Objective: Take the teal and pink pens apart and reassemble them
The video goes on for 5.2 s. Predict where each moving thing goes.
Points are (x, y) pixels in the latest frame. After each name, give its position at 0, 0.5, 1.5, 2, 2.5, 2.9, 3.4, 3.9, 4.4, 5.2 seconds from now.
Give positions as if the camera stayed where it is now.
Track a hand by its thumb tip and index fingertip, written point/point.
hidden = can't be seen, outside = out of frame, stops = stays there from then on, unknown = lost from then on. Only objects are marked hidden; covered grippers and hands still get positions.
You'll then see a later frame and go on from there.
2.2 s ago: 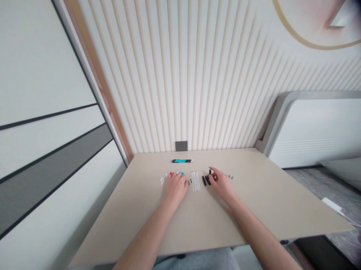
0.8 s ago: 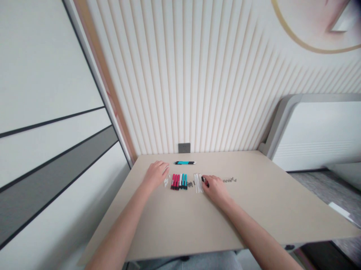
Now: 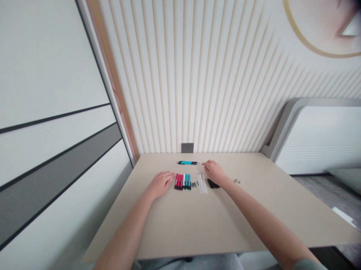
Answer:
teal pen barrel: (186, 164) (186, 163) (189, 180) stops
black pen grip section: (195, 164) (194, 163) (199, 181) (199, 181) (201, 180) (200, 178) stops
silver pen tip: (199, 164) hidden hidden hidden hidden (205, 177) (205, 177) (205, 177) (208, 177) (239, 187)
left hand: (172, 179)/(177, 177) (172, 177)/(177, 176) (179, 182)/(181, 179) stops
right hand: (206, 167)/(202, 166) (199, 163)/(197, 164) (204, 181)/(202, 182) (206, 178)/(206, 188) (207, 179)/(206, 187) (206, 180)/(203, 176) (207, 177)/(205, 184) (205, 179)/(203, 179) (208, 178)/(205, 175) (241, 188)/(240, 189)

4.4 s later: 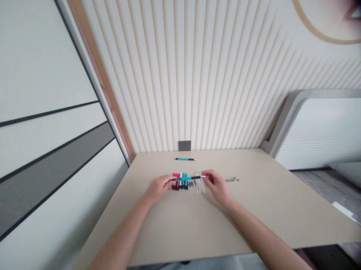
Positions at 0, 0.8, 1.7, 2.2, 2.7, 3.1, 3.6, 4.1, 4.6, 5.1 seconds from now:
teal pen barrel: (184, 178) (183, 179) (182, 178) (182, 181) (185, 183) (186, 184) (185, 183) (186, 183) (186, 183) (175, 171)
black pen grip section: (196, 178) (194, 178) (194, 179) (192, 181) (195, 181) (195, 183) (197, 182) (197, 183) (197, 183) (205, 182)
silver pen tip: (204, 176) (237, 185) stops
left hand: (174, 182)/(177, 180) (173, 181)/(177, 179) (172, 181)/(176, 179) (172, 183)/(176, 181) (175, 185)/(180, 184) (175, 184)/(179, 182) (175, 184)/(179, 182) (176, 186)/(180, 182) (175, 185)/(179, 182) (165, 176)/(169, 173)
right hand: (204, 178)/(202, 175) (239, 187)/(238, 188) (226, 185)/(222, 180) (193, 181)/(190, 184) (197, 183)/(196, 184) (195, 185)/(193, 182) (195, 185)/(195, 182) (196, 185)/(194, 184) (195, 186)/(191, 184) (201, 183)/(197, 182)

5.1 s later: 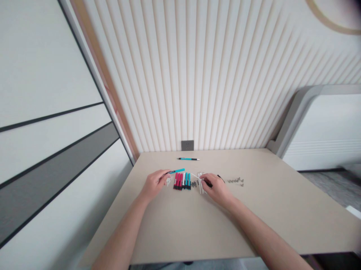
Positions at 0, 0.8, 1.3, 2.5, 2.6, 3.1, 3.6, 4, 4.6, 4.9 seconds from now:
teal pen barrel: (177, 171) (180, 181) (185, 186) (171, 172) (170, 171) (171, 175) (174, 177) stops
black pen grip section: (208, 182) (196, 197) stops
white ink refill: (196, 176) (186, 197) stops
left hand: (168, 175)/(171, 172) (174, 183)/(177, 180) (180, 185)/(181, 183) (167, 171)/(167, 168) (167, 171)/(167, 169) (172, 178)/(173, 177) (174, 184)/(175, 183) (173, 185)/(177, 186) (173, 188)/(177, 188) (175, 189)/(178, 189)
right hand: (203, 183)/(200, 182) (194, 192)/(192, 188) (191, 192)/(185, 188) (196, 188)/(191, 187) stops

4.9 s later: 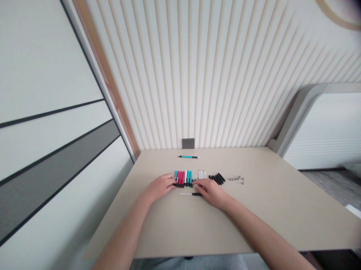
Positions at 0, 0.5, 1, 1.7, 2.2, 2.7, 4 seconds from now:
black pen grip section: (197, 194) (197, 194) (197, 194) (196, 194) (197, 191) (197, 184) (194, 195)
white ink refill: (187, 194) (187, 194) (187, 194) (187, 194) (187, 192) (188, 183) (197, 179)
left hand: (175, 186)/(179, 186) (183, 189)/(185, 185) (189, 190)/(185, 192) (170, 181)/(169, 184) (173, 180)/(172, 181) (182, 183)/(182, 184) (189, 186)/(190, 186)
right hand: (196, 187)/(192, 186) (193, 188)/(192, 189) (190, 189)/(190, 194) (196, 197)/(196, 195) (197, 193)/(195, 192) (199, 186)/(192, 183) (196, 182)/(192, 184)

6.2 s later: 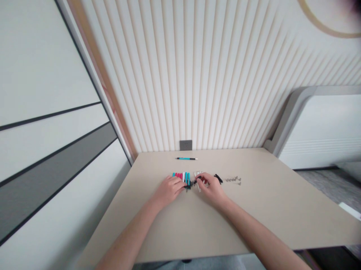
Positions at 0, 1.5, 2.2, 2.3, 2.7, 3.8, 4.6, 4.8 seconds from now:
black pen grip section: (187, 187) (183, 186) (188, 189) (189, 189) (193, 190) (201, 183) (220, 164) (223, 167)
left hand: (184, 189)/(187, 187) (183, 191)/(184, 190) (185, 193)/(184, 194) (186, 193)/(186, 195) (187, 192)/(187, 192) (182, 185)/(185, 184) (176, 181)/(179, 180) (177, 181)/(179, 179)
right hand: (198, 180)/(195, 180) (199, 180)/(196, 177) (200, 182)/(197, 184) (197, 184)/(194, 187) (194, 194)/(190, 195) (196, 182)/(199, 185) (219, 167)/(218, 164) (224, 168)/(222, 165)

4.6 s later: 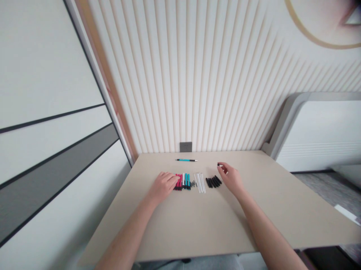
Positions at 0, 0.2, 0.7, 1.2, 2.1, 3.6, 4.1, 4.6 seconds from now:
black pen grip section: (219, 165) (222, 168) (222, 167) (222, 168) (217, 176) (218, 180) stops
left hand: (177, 182)/(179, 180) (177, 181)/(179, 180) (178, 182)/(179, 180) (177, 182)/(179, 181) (178, 183)/(179, 183) (177, 182)/(179, 182) (175, 173)/(178, 171) (179, 161)/(183, 160)
right hand: (219, 168)/(217, 165) (223, 169)/(221, 167) (223, 170)/(220, 168) (223, 170)/(221, 165) (221, 176)/(219, 176) (219, 178)/(219, 178) (222, 172)/(221, 176) (199, 186)/(198, 190)

